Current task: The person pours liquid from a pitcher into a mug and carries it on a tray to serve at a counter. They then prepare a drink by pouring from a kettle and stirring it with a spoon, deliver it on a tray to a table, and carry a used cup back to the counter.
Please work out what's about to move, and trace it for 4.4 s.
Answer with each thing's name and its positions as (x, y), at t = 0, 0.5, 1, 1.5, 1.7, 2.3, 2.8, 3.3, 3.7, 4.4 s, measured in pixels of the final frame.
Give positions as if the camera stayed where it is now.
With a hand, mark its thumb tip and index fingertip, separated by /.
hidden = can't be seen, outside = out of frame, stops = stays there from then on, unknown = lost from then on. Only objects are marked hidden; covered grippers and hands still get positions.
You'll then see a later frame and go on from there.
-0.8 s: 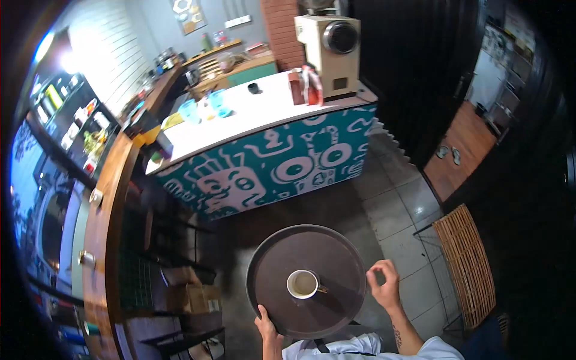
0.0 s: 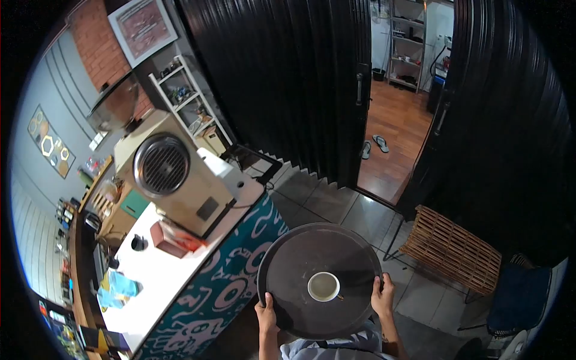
round dark brown serving tray: (320, 280) (331, 170) (304, 120) (268, 105) (250, 103) (201, 121) (166, 146) (147, 170) (139, 179) (138, 179)
used white mug with gold handle: (323, 286) (331, 173) (304, 122) (271, 104) (254, 101) (204, 118) (166, 143) (147, 169) (139, 177) (134, 174)
left hand: (266, 291)/(275, 295) (289, 184)/(293, 193) (274, 132)/(274, 147) (246, 116)/(250, 120) (233, 115)/(238, 118) (193, 133)/(196, 137) (161, 159)/(166, 161) (144, 183)/(149, 184) (135, 191)/(139, 192) (132, 192)/(138, 193)
right hand: (375, 277)/(378, 276) (373, 160)/(376, 165) (335, 108)/(338, 112) (293, 95)/(296, 97) (271, 90)/(275, 93) (212, 105)/(214, 107) (171, 130)/(175, 130) (150, 157)/(152, 156) (144, 165)/(146, 165) (139, 170)/(136, 169)

